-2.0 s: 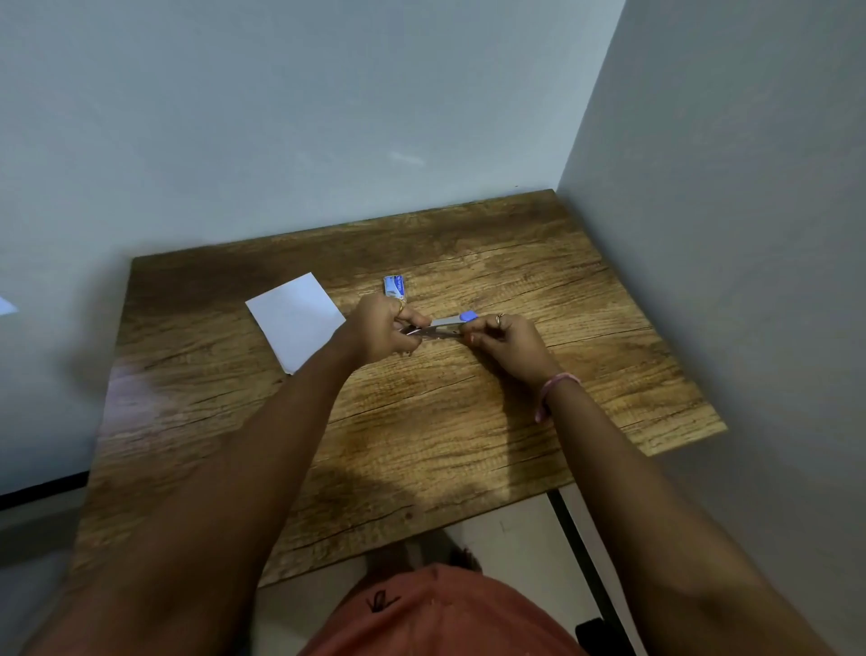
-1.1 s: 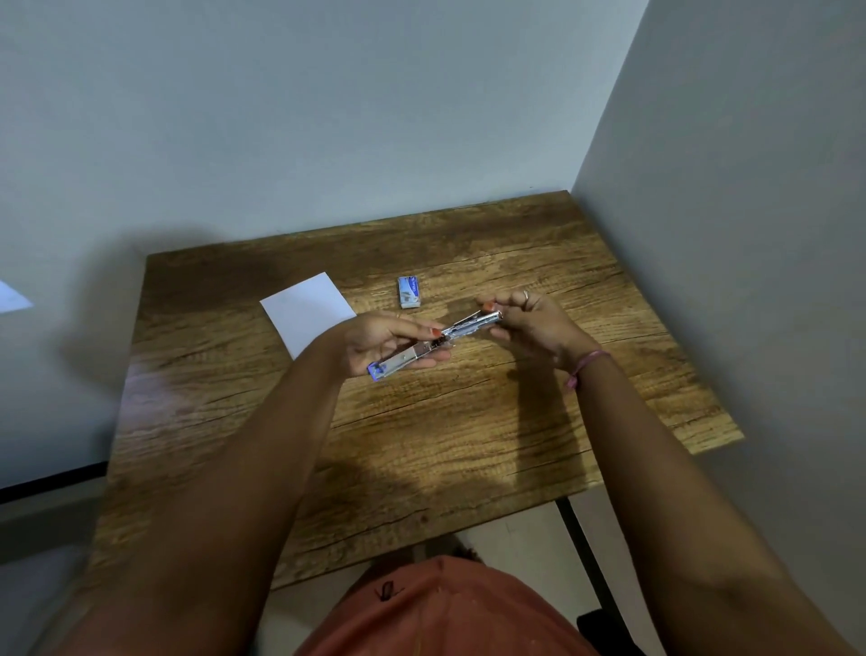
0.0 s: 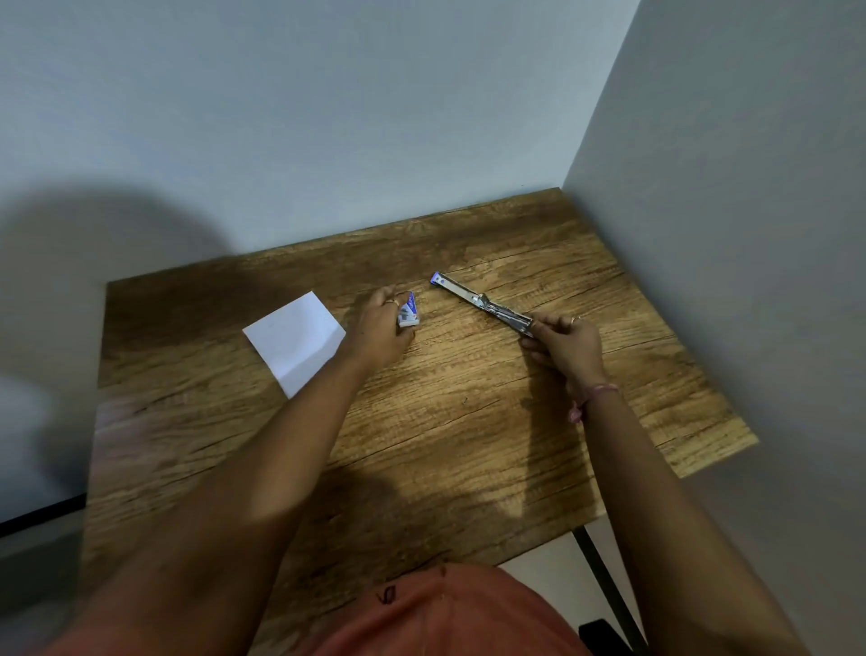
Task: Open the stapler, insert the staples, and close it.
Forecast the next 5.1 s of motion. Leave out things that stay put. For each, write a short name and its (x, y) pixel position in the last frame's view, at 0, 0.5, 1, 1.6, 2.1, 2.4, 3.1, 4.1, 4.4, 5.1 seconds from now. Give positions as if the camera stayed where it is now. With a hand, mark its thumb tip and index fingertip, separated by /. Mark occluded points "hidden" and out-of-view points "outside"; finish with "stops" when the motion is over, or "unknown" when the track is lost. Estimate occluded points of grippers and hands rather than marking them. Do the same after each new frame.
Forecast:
small blue and white staple box: (409, 311) (412, 317) (414, 319) (439, 336) (470, 354) (473, 358) (460, 366) (441, 366) stops
left hand: (411, 326)/(399, 289) (406, 325)/(397, 304) (422, 341)/(397, 301) (450, 361)/(420, 316) (472, 375)/(453, 341) (481, 378)/(461, 343) (471, 381)/(452, 346) (449, 381)/(430, 352) (436, 388)/(420, 363) (442, 385)/(426, 360)
right hand: (533, 323)/(530, 319) (525, 330)/(531, 320) (537, 337)/(547, 324) (458, 348)/(462, 350) (478, 363)/(469, 357) (486, 365)/(484, 363) (475, 348)/(477, 334) (473, 353)/(479, 359) (493, 417)/(499, 412) (468, 400)/(461, 397)

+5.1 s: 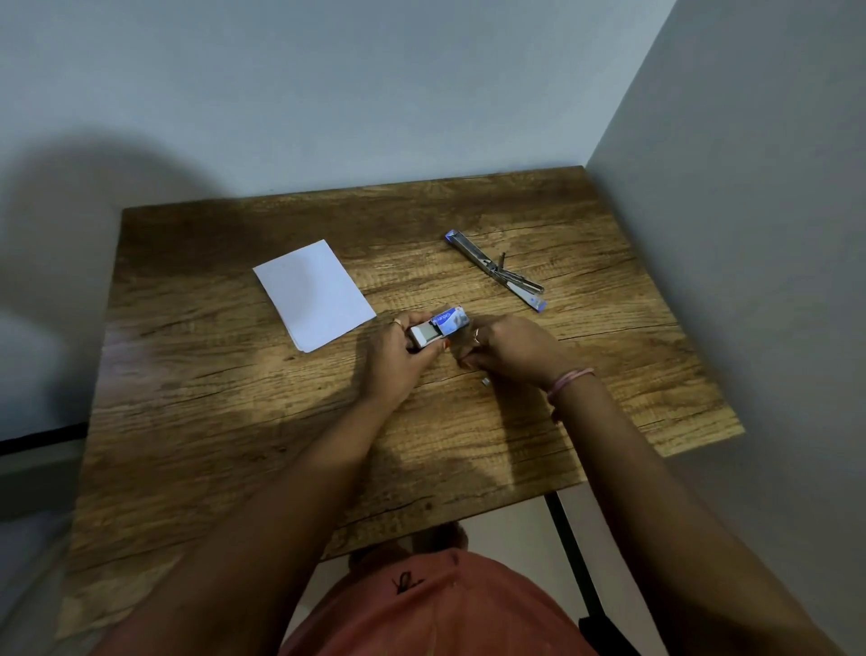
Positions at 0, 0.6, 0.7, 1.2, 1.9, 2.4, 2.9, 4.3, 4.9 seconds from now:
silver stapler with blue tips: (497, 272) (497, 272) (497, 272) (497, 272) (497, 272) (497, 272) (497, 272) (493, 252) (483, 292)
small blue and white staple box: (440, 326) (427, 337) (425, 338) (443, 322) (431, 323) (419, 289) hidden (426, 289) (426, 289)
small strip of staples: (486, 381) (486, 381) (486, 381) (486, 381) (486, 381) (486, 381) (504, 354) (538, 338) (540, 344)
left hand: (443, 343)/(429, 318) (445, 349)/(434, 325) (443, 350)/(433, 327) (441, 345)/(433, 316) (434, 337)/(417, 291) (424, 297)/(402, 274) (463, 277)/(448, 258) (480, 259)/(477, 253) (470, 290)/(467, 285)
right hand: (466, 360)/(460, 357) (437, 327)/(439, 319) (433, 325)/(439, 320) (481, 310)/(475, 299) (454, 323)/(439, 316) (488, 389)/(487, 364) (504, 362)/(504, 356) (533, 347)/(534, 332) (547, 349)/(536, 346)

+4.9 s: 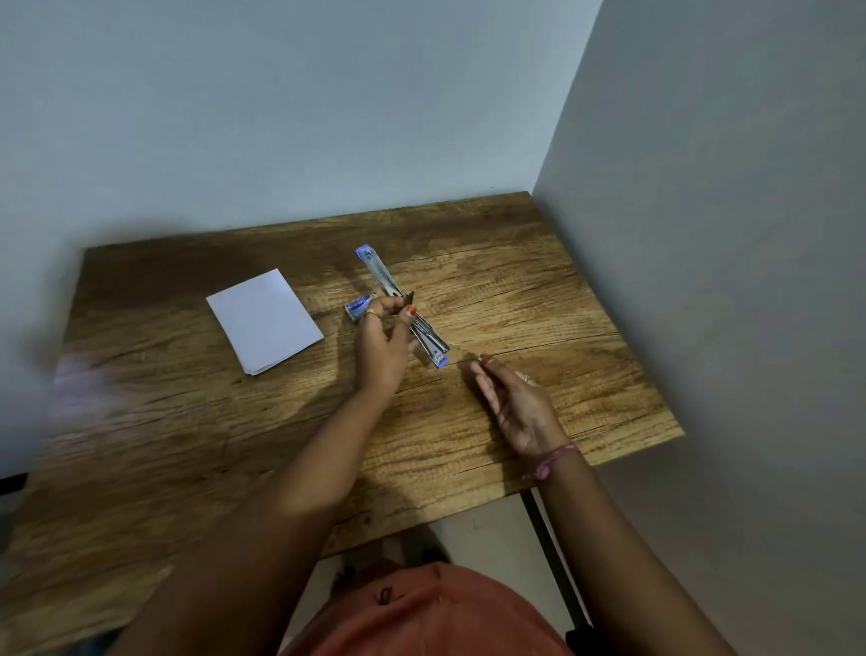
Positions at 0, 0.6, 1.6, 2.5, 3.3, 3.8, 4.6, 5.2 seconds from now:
silver stapler with blue tips: (405, 307) (427, 305) (423, 300) (425, 313) (394, 296) (392, 301) (399, 312) (404, 323)
small strip of staples: (478, 357) hidden (441, 324) hidden hidden hidden hidden hidden
left hand: (407, 308)/(405, 303) (429, 311)/(433, 293) (427, 313)/(437, 299) (429, 323)/(437, 307) (399, 296)/(405, 286) (400, 300)/(405, 289) (410, 318)/(392, 286) (396, 324)/(379, 294)
right hand: (484, 362)/(476, 360) (468, 333)/(469, 321) (443, 332)/(455, 314) (446, 338)/(442, 328) (494, 364)/(448, 339) (477, 358)/(469, 338) (439, 394)/(449, 334) (450, 346)/(453, 323)

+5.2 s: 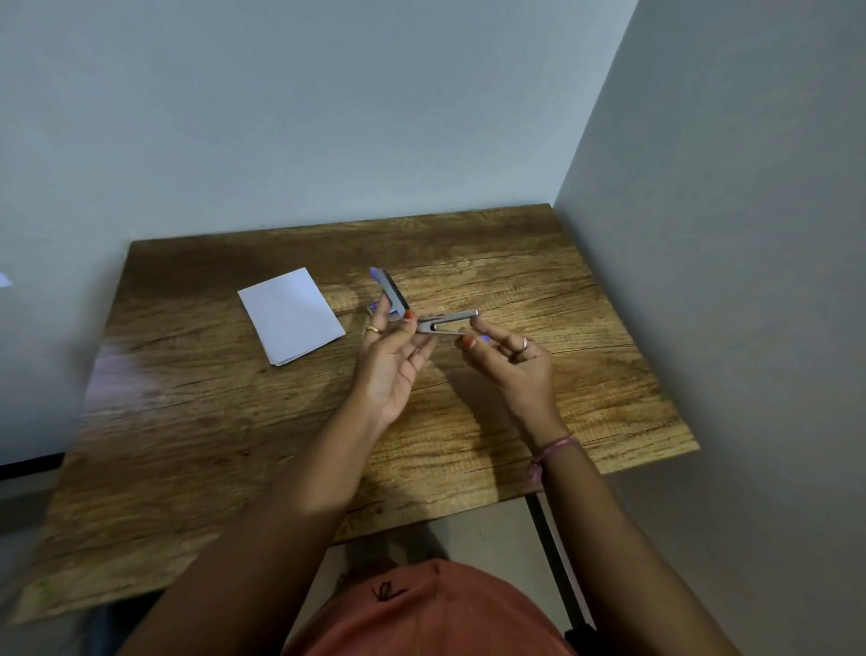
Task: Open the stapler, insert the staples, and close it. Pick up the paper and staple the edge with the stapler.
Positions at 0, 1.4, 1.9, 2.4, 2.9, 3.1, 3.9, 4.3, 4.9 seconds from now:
silver stapler with blue tips: (424, 321) (438, 349) (429, 353) (427, 326) (435, 290) (432, 283) (425, 286) stops
stack of white paper: (291, 315) (291, 315) (291, 315) (291, 315) (291, 315) (291, 315) (293, 314) (292, 323) (341, 281)
left hand: (416, 322)/(401, 293) (417, 338)/(437, 338) (411, 343)/(428, 342) (388, 341)/(409, 332) (363, 318)/(377, 315) (358, 307)/(371, 308) (280, 303)/(249, 295) (280, 332)/(263, 309) (329, 311)/(328, 292)
right hand: (467, 346)/(471, 323) (425, 354)/(428, 338) (414, 359)/(414, 345) (415, 333)/(415, 324) (422, 297)/(439, 303) (419, 288)/(444, 291) (333, 290)/(338, 284) (322, 337)/(336, 314) (383, 301)/(379, 289)

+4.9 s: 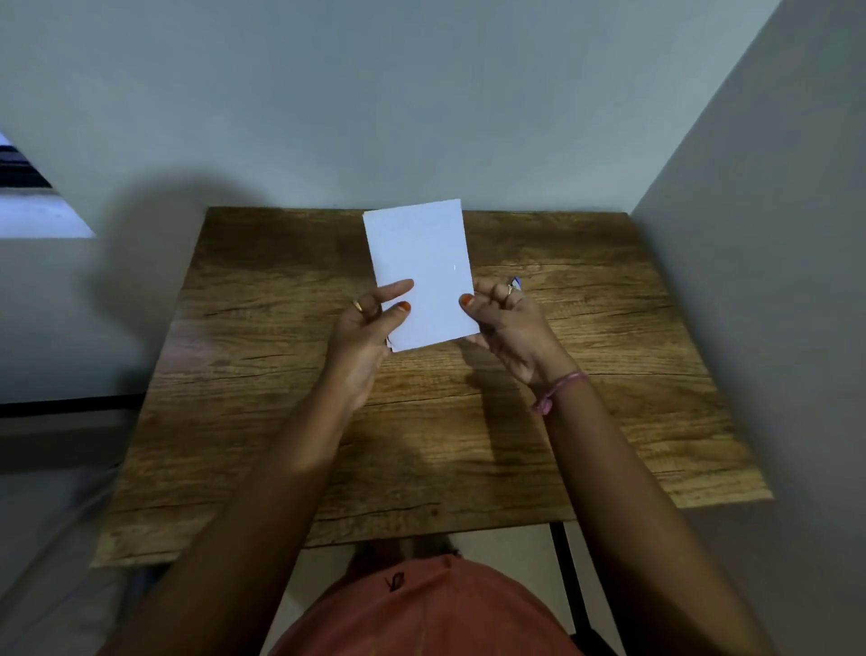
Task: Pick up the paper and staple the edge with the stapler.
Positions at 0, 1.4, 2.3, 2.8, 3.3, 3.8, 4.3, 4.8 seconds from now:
silver stapler with blue tips: (516, 284) (524, 324) (528, 352) (525, 337) (513, 339) (523, 352) (520, 347) (508, 355)
stack of white paper: (421, 275) (410, 305) (419, 305) (447, 276) (460, 259) (485, 262) (491, 250) (480, 248)
left hand: (410, 306)/(413, 287) (417, 331)/(409, 305) (429, 330)/(418, 307) (468, 311)/(446, 277) (476, 302)/(457, 260) (491, 312)/(483, 260) (465, 300)/(442, 276) (529, 327)/(512, 296)
right hand: (464, 302)/(458, 288) (523, 339)/(525, 330) (511, 371)/(537, 347) (511, 361)/(517, 322) (514, 326)/(506, 310) (522, 318)/(500, 324) (519, 313)/(499, 317) (502, 323)/(490, 320)

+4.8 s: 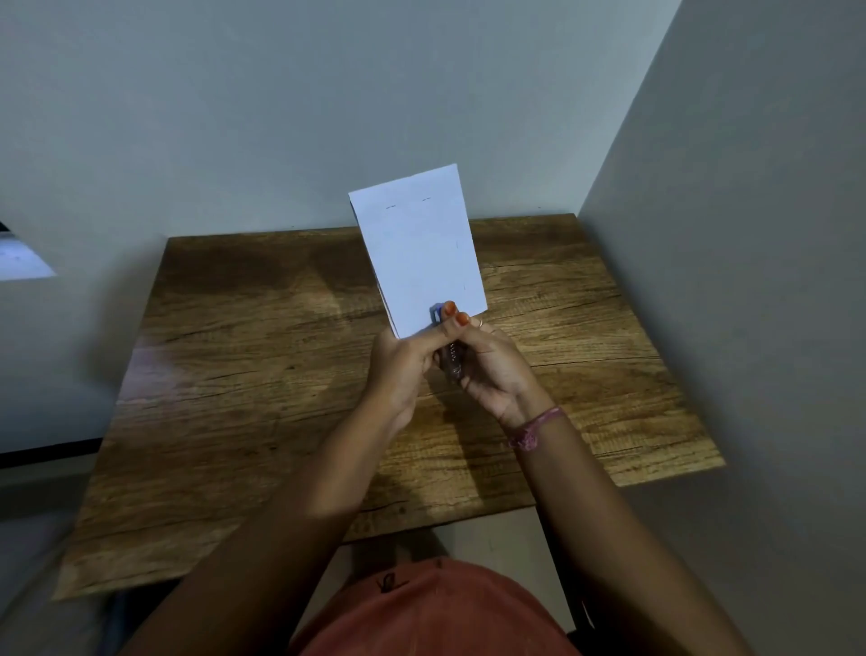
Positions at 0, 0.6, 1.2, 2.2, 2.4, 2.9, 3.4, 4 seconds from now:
stack of white paper: (419, 250) (413, 254) (418, 258) (405, 271) (411, 270) (392, 259) (414, 272) (414, 264)
left hand: (467, 318)/(451, 291) (450, 317)/(443, 301) (405, 281)/(406, 269) (428, 310)/(417, 304) (432, 310)/(416, 300) (424, 306)/(406, 291) (437, 324)/(424, 305) (464, 312)/(447, 299)
right hand: (443, 317)/(433, 315) (429, 314)/(417, 314) (443, 305)/(437, 311) (463, 311)/(448, 312) (467, 312)/(450, 313) (463, 321)/(443, 318) (461, 306)/(446, 303) (453, 310)/(441, 304)

